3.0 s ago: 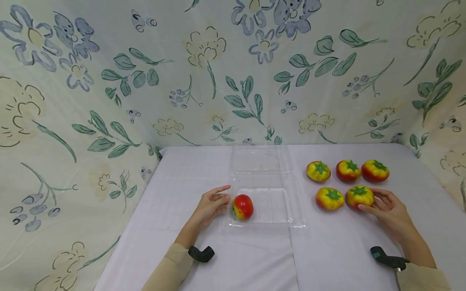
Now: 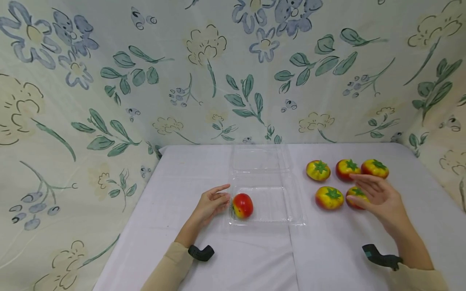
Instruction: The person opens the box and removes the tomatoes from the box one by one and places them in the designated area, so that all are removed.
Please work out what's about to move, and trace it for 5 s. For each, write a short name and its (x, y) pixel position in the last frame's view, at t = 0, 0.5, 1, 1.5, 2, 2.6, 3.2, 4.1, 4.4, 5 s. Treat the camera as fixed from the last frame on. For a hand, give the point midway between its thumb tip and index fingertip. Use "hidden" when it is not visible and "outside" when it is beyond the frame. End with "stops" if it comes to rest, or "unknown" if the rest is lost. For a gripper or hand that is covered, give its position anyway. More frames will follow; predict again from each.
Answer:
right hand: (359, 187) (342, 189) (318, 194) (297, 196) (277, 200) (259, 203) (245, 205) (242, 207) stops

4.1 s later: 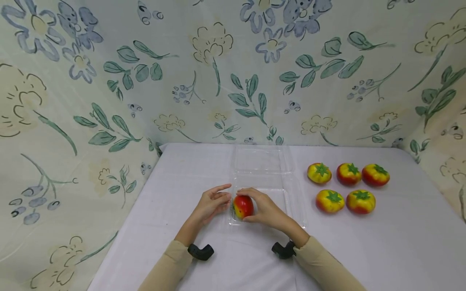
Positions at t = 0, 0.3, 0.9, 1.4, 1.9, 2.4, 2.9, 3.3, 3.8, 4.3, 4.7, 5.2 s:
red and yellow tomato: (242, 207) (243, 207) (244, 206) (244, 206) (245, 205) (246, 204) (247, 203) (248, 203) (248, 203) (250, 202) (251, 201) (254, 200)
right hand: (243, 207) (243, 208) (243, 208) (244, 207) (245, 207) (246, 206) (247, 205) (248, 206) (249, 205) (251, 204) (253, 202) (256, 201)

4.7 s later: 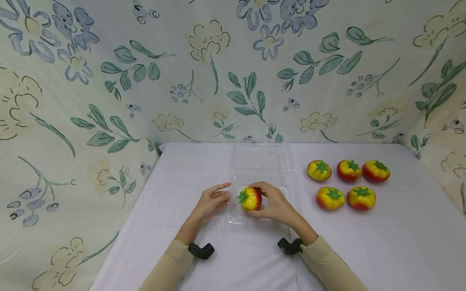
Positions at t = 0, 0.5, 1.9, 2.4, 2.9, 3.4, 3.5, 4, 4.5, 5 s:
red and yellow tomato: (250, 200) (254, 199) (265, 196) (272, 192) (280, 189) (290, 186) (293, 186) (306, 184) (317, 182) (329, 182)
right hand: (253, 200) (256, 200) (269, 198) (277, 193) (284, 190) (295, 187) (297, 186) (312, 184) (324, 183) (335, 181)

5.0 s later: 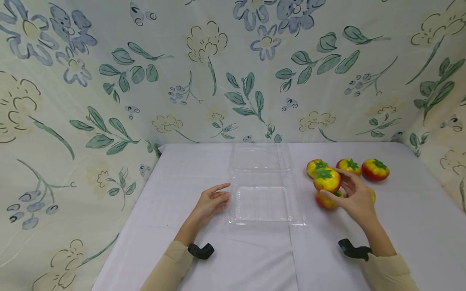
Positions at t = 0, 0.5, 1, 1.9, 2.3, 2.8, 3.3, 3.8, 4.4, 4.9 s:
red and yellow tomato: (328, 181) (339, 181) (352, 181) (377, 182) (386, 186) (392, 188) (392, 191) (391, 193) stops
right hand: (334, 180) (348, 180) (361, 178) (388, 181) (396, 183) (403, 187) (402, 189) (402, 190) stops

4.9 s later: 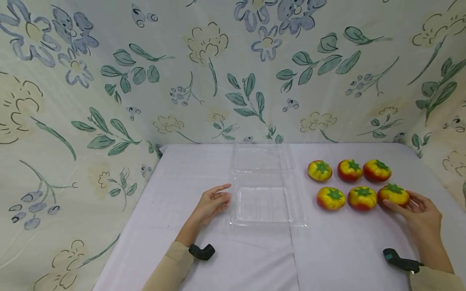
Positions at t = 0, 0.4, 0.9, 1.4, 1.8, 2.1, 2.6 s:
right hand: (406, 193) (406, 194) (408, 194) (408, 195) (409, 195) (413, 191) (405, 180)

